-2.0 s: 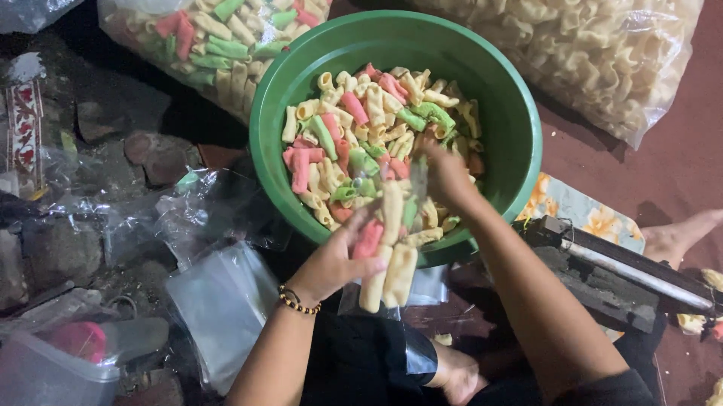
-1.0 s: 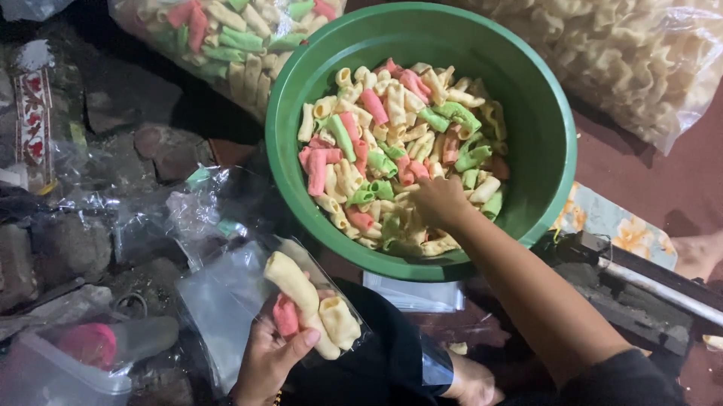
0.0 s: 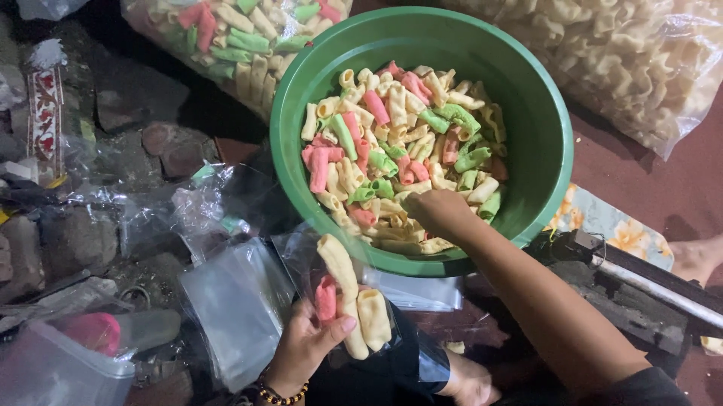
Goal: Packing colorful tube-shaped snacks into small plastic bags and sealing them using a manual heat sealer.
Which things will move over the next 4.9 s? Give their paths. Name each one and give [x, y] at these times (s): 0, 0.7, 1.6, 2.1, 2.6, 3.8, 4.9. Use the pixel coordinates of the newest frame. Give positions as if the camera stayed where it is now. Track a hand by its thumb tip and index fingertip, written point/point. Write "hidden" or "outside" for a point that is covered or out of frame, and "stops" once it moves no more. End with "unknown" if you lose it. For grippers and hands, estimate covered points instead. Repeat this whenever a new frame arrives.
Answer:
small clear plastic snack bag: [345, 295] [352, 300] [455, 316] [568, 355] outside [588, 377] [582, 335]
left hand: [349, 324]/[350, 291] [357, 327]/[356, 292] [453, 330]/[452, 278] [450, 344]/[471, 300] [499, 369]/[513, 336] [585, 375]/[585, 368] [579, 275]/[576, 275]
right hand: [412, 212]/[422, 215] [422, 214]/[423, 212] [518, 263]/[487, 240] [608, 343]/[598, 323] [590, 383]/[594, 362] [635, 396]/[628, 392] [653, 305]/[646, 306]

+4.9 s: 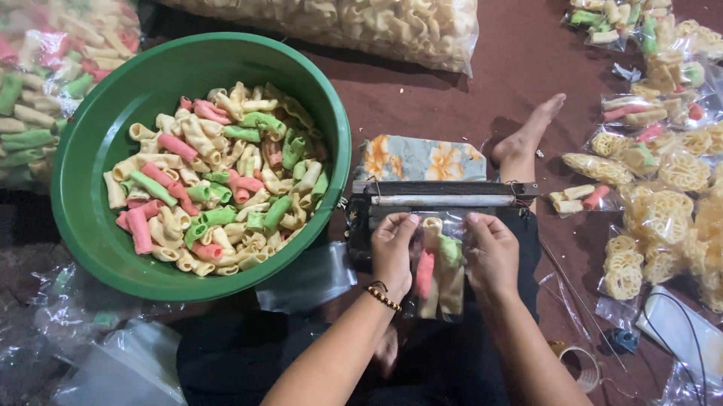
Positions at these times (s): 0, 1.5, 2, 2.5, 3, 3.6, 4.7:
small clear plastic snack bag: [438, 266] [395, 312] outside hidden hidden hidden hidden
small clear plastic snack bag: hidden hidden hidden [377, 326] [283, 365] [224, 380] [199, 347]
left hand: [414, 217]/[413, 218] [373, 305]/[371, 287] [395, 347]/[392, 313] [371, 334]/[368, 319] [254, 356]/[251, 345] [193, 386]/[195, 374] [200, 365]/[197, 354]
right hand: [473, 216]/[470, 218] [397, 343]/[390, 291] [618, 248]/[576, 194] [395, 330]/[394, 325] [294, 244]/[286, 235] [282, 223]/[268, 203] [183, 253]/[188, 251]

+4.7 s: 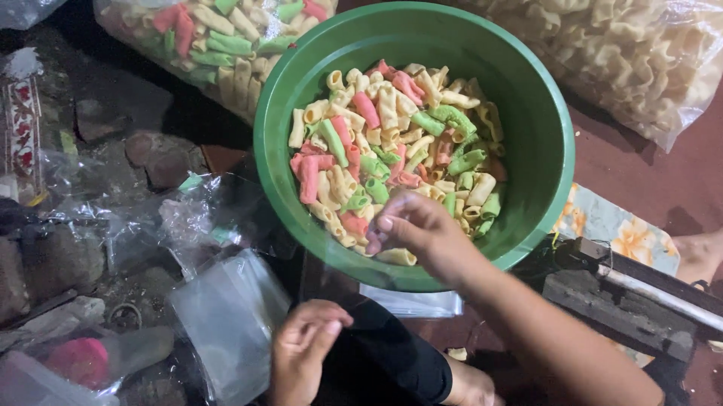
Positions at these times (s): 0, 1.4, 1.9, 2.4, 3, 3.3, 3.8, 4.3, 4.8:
small clear plastic snack bag: [339, 310] [444, 318] [465, 334] [479, 337] [461, 320] [443, 328] [396, 327] [377, 310] [386, 311]
handful of cream and pink tube snacks: [382, 231] [504, 309] [488, 321] [501, 312] [466, 309] [440, 323] [400, 347] [383, 329] [388, 331]
left hand: [336, 328]/[337, 317] [438, 321]/[444, 293] [468, 327]/[469, 288] [472, 342]/[481, 299] [454, 329]/[459, 282] [454, 365]/[461, 296] [395, 377]/[402, 303] [376, 349]/[377, 287] [377, 325]/[386, 284]
right hand: [385, 222]/[384, 220] [512, 324]/[490, 298] [494, 349]/[466, 314] [507, 318]/[485, 293] [472, 338]/[463, 270] [464, 355]/[463, 347] [454, 208]/[457, 205] [459, 212]/[461, 206] [460, 186]/[454, 170]

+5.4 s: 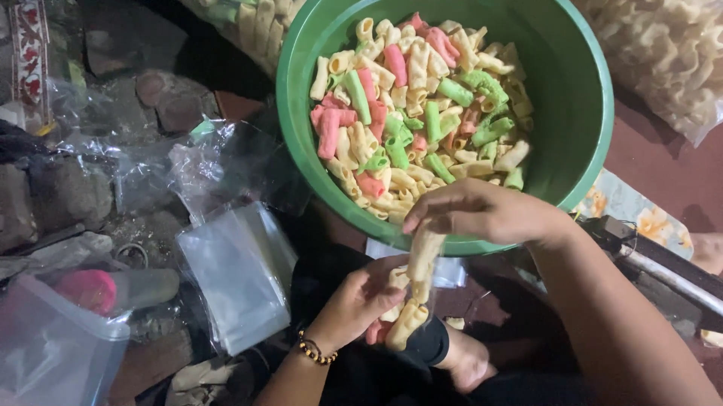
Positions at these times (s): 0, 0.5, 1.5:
small clear plastic snack bag: [403, 299] [390, 306] [380, 279]
handful of cream and pink tube snacks: [396, 316] [387, 325] [384, 301]
cream tube snack: [425, 250] [404, 285] [388, 252]
left hand: [398, 297]/[409, 265] [381, 335]/[396, 282] [372, 292]/[382, 253]
right hand: [447, 226]/[411, 227] [464, 172]/[464, 176] [429, 202]/[429, 200]

